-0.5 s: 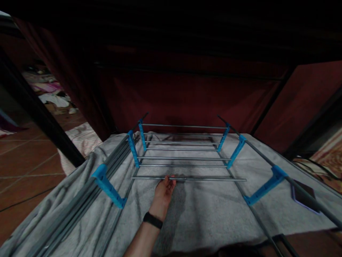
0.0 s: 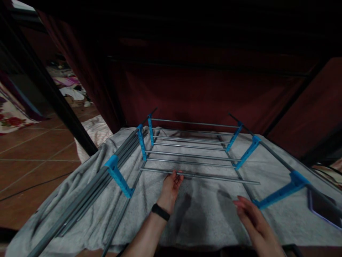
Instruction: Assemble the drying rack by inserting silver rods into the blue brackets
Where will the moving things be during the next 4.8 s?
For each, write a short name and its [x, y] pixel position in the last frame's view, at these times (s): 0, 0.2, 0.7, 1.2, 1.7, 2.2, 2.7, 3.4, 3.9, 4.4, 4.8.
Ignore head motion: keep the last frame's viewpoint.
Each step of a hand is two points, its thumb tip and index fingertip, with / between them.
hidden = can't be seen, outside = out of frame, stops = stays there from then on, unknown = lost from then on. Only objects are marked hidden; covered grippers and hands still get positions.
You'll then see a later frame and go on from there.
left hand: [175, 173]/[175, 172] [177, 173]/[177, 173] [192, 183]/[197, 179] [187, 183]/[195, 179] [188, 184]/[197, 179] [180, 179]/[187, 175] [171, 175]/[175, 172] [164, 176]/[169, 172] [170, 179]/[172, 175] [172, 179]/[174, 176] [174, 179]/[174, 176]
right hand: [240, 213]/[241, 204] [218, 190]/[217, 188] [220, 178]/[219, 176] [219, 179]/[219, 176] [224, 179]/[223, 174] [224, 174]/[224, 171] [226, 173]/[227, 170] [231, 174]/[232, 171] [233, 178]/[233, 172] [234, 177]/[235, 174] [233, 178]/[234, 175]

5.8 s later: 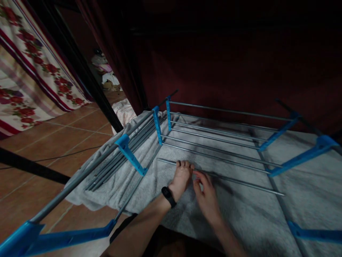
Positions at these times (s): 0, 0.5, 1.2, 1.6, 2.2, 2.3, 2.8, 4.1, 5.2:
silver metal rod: [211, 174] [211, 174] [211, 174] [212, 174] [212, 174] [211, 173] [211, 174] [211, 174] [199, 165]
left hand: [190, 171]/[191, 169] [189, 169]/[191, 169] [190, 169]/[191, 169] [190, 169]/[191, 169] [190, 170]/[191, 169] [189, 170]/[191, 169] [190, 170]/[191, 169] [189, 170]/[191, 170] [175, 162]/[181, 162]
right hand: [195, 181]/[192, 174] [183, 193]/[178, 185] [181, 200]/[176, 198] [181, 198]/[181, 189] [180, 197]/[181, 190] [180, 195]/[187, 181] [180, 195]/[187, 181] [178, 198]/[176, 195] [245, 183]/[244, 181]

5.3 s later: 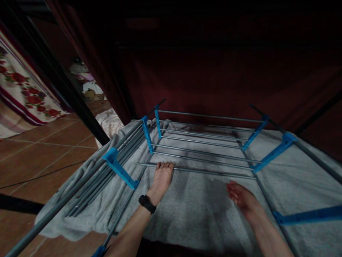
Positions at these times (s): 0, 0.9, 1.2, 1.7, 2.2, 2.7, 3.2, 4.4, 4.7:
silver metal rod: [193, 171] [207, 173] [209, 172] [208, 171] [201, 168] [199, 168] [192, 168] [198, 169] [201, 167]
left hand: [167, 172]/[173, 170] [170, 171]/[174, 170] [168, 170]/[172, 168] [159, 165]/[161, 162] [154, 161]/[149, 156] [159, 162]/[158, 159] [171, 166]/[171, 164] [168, 163]/[168, 161] [157, 161]/[159, 159]
right hand: [232, 185]/[231, 183] [254, 180]/[255, 177] [258, 178]/[258, 177] [258, 179]/[260, 178] [248, 175]/[250, 174] [242, 173]/[243, 171] [238, 173]/[239, 171] [241, 174]/[243, 173] [244, 177]/[246, 173]

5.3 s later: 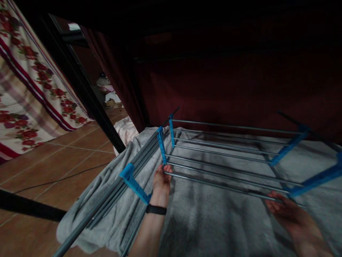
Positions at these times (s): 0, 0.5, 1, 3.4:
silver metal rod: [219, 186] [219, 190] [222, 194] [211, 192]
left hand: [163, 169]/[163, 166] [167, 174]/[167, 168] [175, 187]/[178, 185] [210, 174]/[213, 172]
right hand: [280, 204]/[281, 196] [279, 212]/[277, 200] [282, 210]/[285, 206] [287, 197]/[292, 188]

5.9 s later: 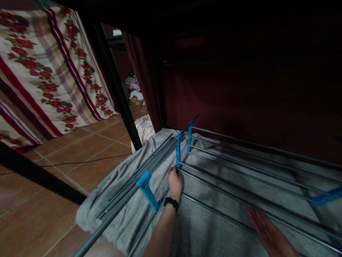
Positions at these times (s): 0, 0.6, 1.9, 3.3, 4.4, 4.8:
right hand: [262, 220]/[254, 207] [259, 217]/[253, 212] [242, 210]/[241, 201] stops

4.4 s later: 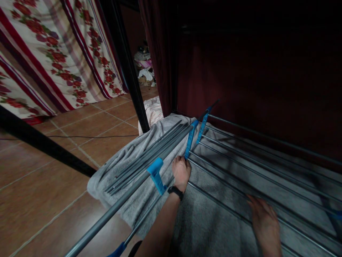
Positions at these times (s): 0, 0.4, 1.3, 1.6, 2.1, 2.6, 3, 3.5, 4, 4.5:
silver metal rod: [228, 209] [228, 209] [228, 209] [228, 209] [228, 209] [228, 209] [228, 209] [233, 215] [239, 213] [240, 214]
left hand: [186, 161]/[186, 160] [189, 160]/[185, 160] [184, 165]/[183, 157] [184, 165]/[183, 157] [184, 165]/[183, 157] [184, 165]/[183, 157] [187, 168]/[184, 158] [214, 208]/[217, 203] [218, 200]/[224, 202] [214, 199]/[220, 200]
right hand: [249, 206]/[247, 197] [249, 206]/[247, 197] [248, 206]/[248, 197] [248, 206]/[247, 197] [248, 205]/[247, 197] [248, 205]/[247, 197] [247, 204]/[250, 192] [246, 229]/[244, 221] [256, 230]/[251, 222] [262, 234]/[253, 225]

